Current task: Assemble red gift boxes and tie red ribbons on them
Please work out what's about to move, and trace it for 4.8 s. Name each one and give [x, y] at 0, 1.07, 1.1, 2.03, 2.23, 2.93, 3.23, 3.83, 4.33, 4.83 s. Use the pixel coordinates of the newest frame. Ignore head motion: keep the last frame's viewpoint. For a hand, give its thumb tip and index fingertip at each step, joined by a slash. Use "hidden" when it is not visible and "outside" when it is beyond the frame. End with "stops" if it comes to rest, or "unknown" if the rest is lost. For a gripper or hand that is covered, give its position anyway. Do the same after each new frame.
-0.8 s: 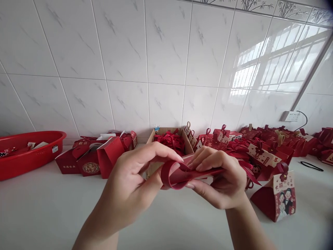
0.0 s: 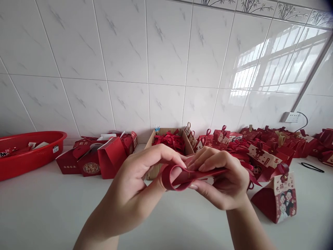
red gift box: [197, 173] [195, 174] [195, 174] [191, 174] [193, 174] [194, 168] [196, 173] [200, 168] [198, 164] [202, 167]
dark red ribbon loop: [175, 177] [172, 182] [172, 182] [183, 198] [183, 197] [182, 195] [178, 182] [177, 175] [177, 166] [179, 181]
left hand: [181, 170]/[187, 172] [174, 178]/[182, 181] [174, 178]/[182, 180] [182, 198]/[192, 188] unknown
right hand: [188, 186]/[203, 179] [191, 192]/[204, 180] [191, 192]/[204, 180] [197, 186]/[209, 179] [200, 187]/[213, 183] [200, 183]/[216, 187] [194, 178]/[211, 184] [195, 174]/[215, 182] [192, 168]/[211, 174] [192, 173]/[211, 172]

